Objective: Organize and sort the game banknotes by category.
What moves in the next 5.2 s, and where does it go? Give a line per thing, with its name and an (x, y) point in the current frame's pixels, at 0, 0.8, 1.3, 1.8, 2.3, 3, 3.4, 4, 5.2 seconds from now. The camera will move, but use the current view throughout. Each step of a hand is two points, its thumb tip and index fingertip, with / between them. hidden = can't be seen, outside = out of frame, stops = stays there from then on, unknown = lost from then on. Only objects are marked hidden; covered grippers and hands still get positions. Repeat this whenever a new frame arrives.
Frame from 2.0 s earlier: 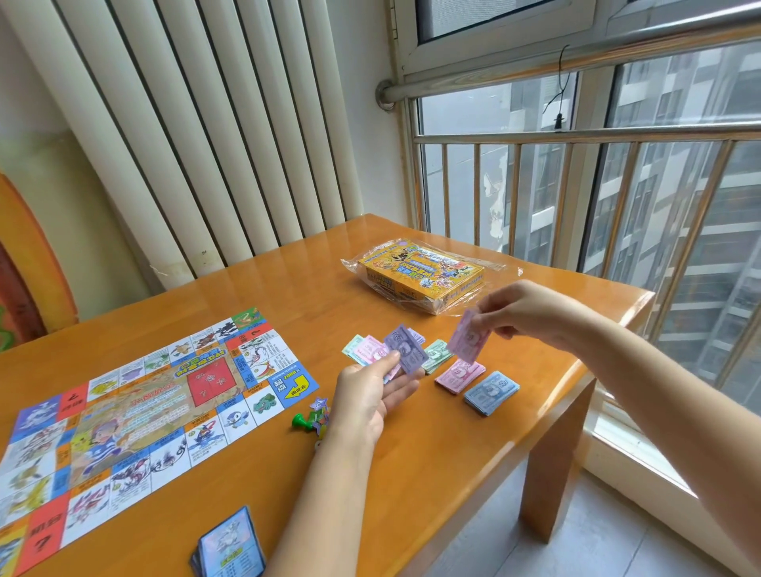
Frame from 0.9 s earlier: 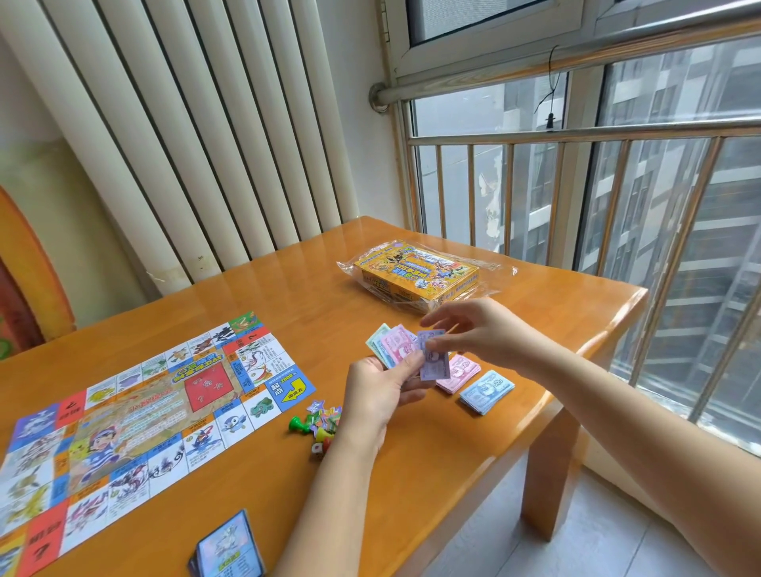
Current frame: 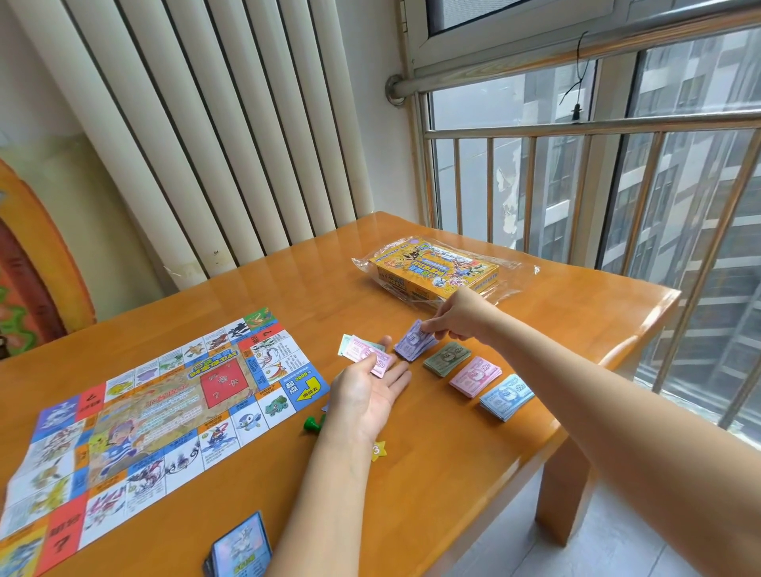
green banknote: (350, 346) (404, 332) (440, 323) (458, 326) (454, 357) hidden hidden hidden hidden
green banknote: hidden hidden hidden hidden (428, 327) (445, 350) (445, 356) stops
pink banknote: (372, 359) (436, 355) (398, 343) (398, 345) (431, 350) (398, 349) (406, 348) (415, 336) (476, 369)
blue banknote: hidden hidden hidden hidden hidden hidden hidden (392, 330) (416, 348)
left hand: (376, 359)/(394, 343) (434, 358)/(436, 359) (389, 341)/(393, 340) (393, 348)/(399, 346) (419, 351)/(428, 347) (399, 360)/(410, 363) (407, 360)/(415, 360) (408, 343)/(408, 336) (417, 355)/(417, 355)
right hand: (421, 328)/(439, 338) (413, 325)/(419, 326) (448, 311)/(450, 313) (460, 318)/(454, 315) (438, 323)/(419, 317) (443, 340)/(456, 338) (441, 346)/(456, 342) (416, 339)/(423, 336) (461, 366)/(458, 362)

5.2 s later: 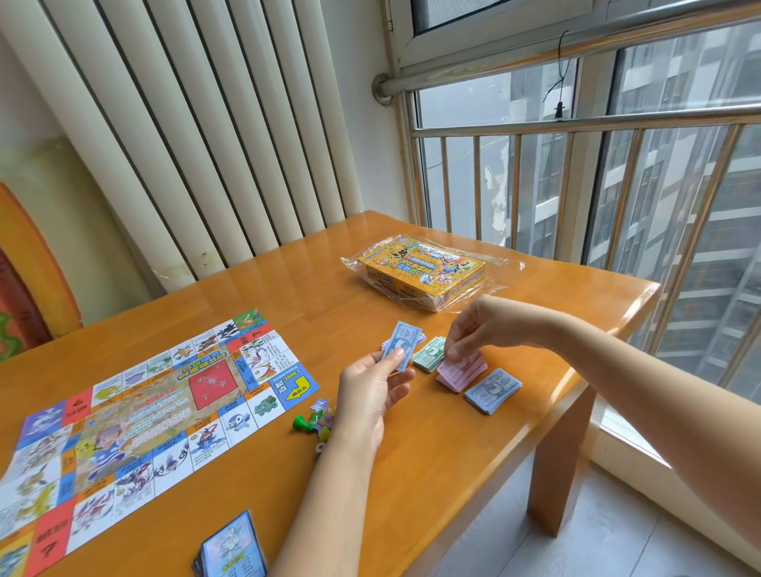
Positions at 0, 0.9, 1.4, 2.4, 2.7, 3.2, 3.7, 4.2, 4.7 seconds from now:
blue banknote: (403, 345) (496, 367) (493, 387) stops
left hand: (404, 352)/(404, 352) (464, 378)/(450, 371) (480, 405)/(451, 379) (455, 391)/(447, 389) (455, 390)/(453, 385) (452, 388)/(449, 377) (452, 388)/(449, 376) (410, 358)/(412, 362) (423, 373)/(428, 369)
right hand: (447, 362)/(444, 357) (482, 350)/(473, 352) (481, 380)/(476, 374) (474, 374)/(448, 355) (465, 372)/(447, 359) (469, 379)/(444, 364) (473, 380)/(441, 368) (463, 331)/(448, 325) (448, 348)/(427, 334)

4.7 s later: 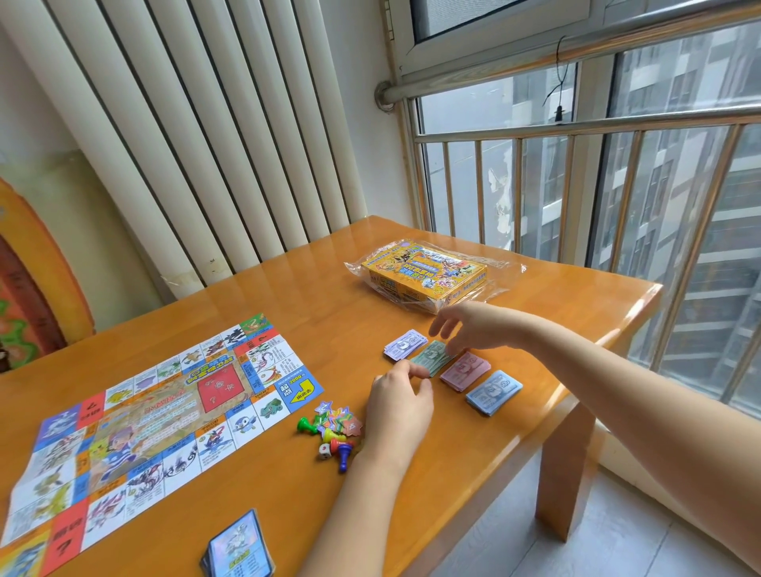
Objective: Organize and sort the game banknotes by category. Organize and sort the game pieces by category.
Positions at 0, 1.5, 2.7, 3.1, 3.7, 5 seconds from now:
blue pawn: (344, 457) (344, 457) (344, 457) (344, 457) (344, 457) (321, 479)
left hand: (424, 375)/(428, 372) (366, 391)/(381, 389) outside outside/(129, 575) (316, 443)/(323, 406) (348, 464)/(355, 414)
right hand: (449, 351)/(428, 337) (391, 376)/(377, 365) outside (307, 434)/(286, 424) (358, 420)/(324, 400) (390, 470)/(374, 442)

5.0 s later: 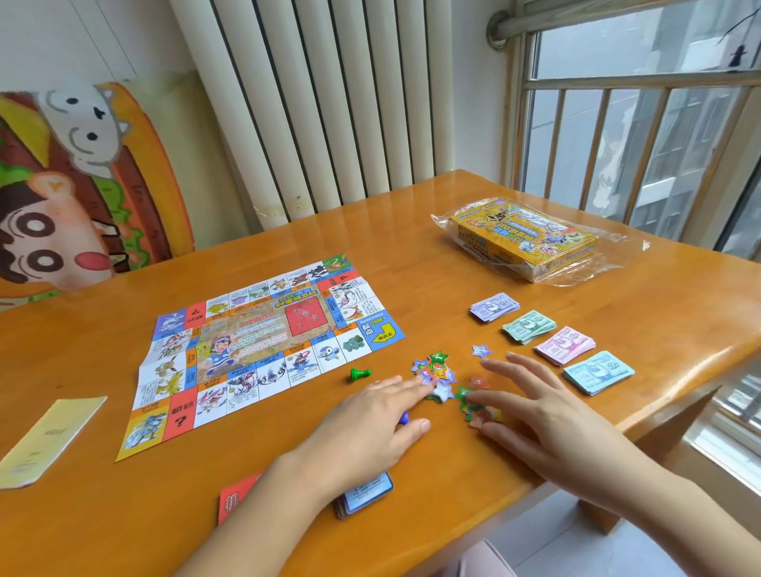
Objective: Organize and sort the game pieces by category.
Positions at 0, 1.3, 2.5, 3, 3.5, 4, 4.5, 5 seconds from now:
green star tokens: hidden (469, 420) (454, 444) (454, 444) (454, 444) (454, 444) (441, 430) (444, 436)
left hand: (435, 410)/(444, 365) (477, 428)/(481, 375) (414, 394)/(424, 361) (424, 415)/(445, 395) (408, 395)/(429, 367) (414, 384)/(423, 362) (407, 375)/(413, 354) (474, 473)/(419, 436)
right hand: (482, 425)/(460, 396) (511, 423)/(489, 417) (441, 394)/(420, 371) (431, 383)/(411, 362) (443, 386)/(419, 378) (440, 400)/(414, 388) (442, 447)/(413, 426) (460, 467)/(435, 416)

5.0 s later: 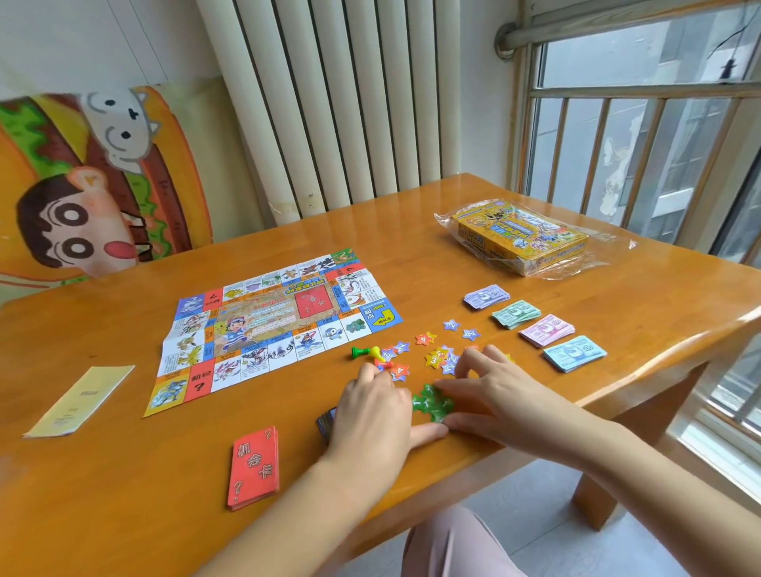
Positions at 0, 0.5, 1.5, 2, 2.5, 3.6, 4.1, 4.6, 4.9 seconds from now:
green star tokens: (432, 403) (431, 415) (427, 419) (425, 418) (421, 419) stops
left hand: (455, 432)/(410, 403) (430, 420)/(420, 377) (428, 416)/(421, 391) (426, 415)/(418, 395) (415, 413)/(414, 408) (398, 383)/(400, 376) (388, 364)/(387, 355) (376, 355)/(383, 347) (368, 361)/(415, 340)
right hand: (440, 420)/(425, 386) (442, 421)/(447, 394) (443, 419)/(437, 415) (428, 412)/(432, 391) (421, 412)/(415, 398) (422, 398)/(421, 393) (505, 395)/(495, 393) (472, 381)/(463, 370) (476, 387)/(451, 380)

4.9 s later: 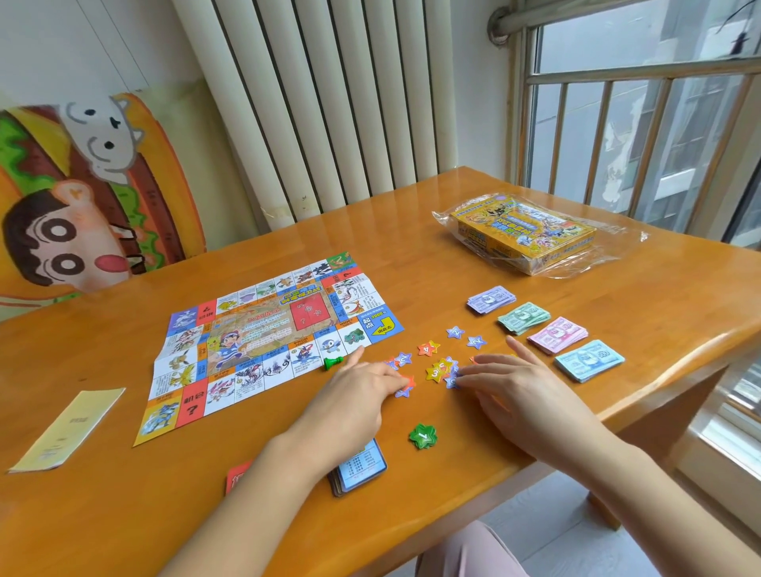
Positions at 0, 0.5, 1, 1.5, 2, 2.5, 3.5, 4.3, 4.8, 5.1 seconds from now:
blue star tokens: (452, 376) (456, 392) (460, 392) (464, 400) stops
left hand: (368, 378)/(418, 353) (394, 387)/(453, 358) (401, 372)/(447, 345) (378, 363)/(412, 345) (389, 372)/(421, 338) (383, 368)/(403, 342) (357, 358)/(389, 315) (369, 352)/(401, 331) (419, 357)/(435, 338) (422, 354)/(436, 339)
right hand: (484, 402)/(458, 395) (508, 399)/(460, 394) (508, 392)/(455, 375) (505, 391)/(454, 371) (467, 377)/(463, 374) (423, 354)/(398, 349) (429, 355)/(389, 352) (484, 355)/(441, 365) (475, 332)/(445, 334) (470, 344)/(446, 354)

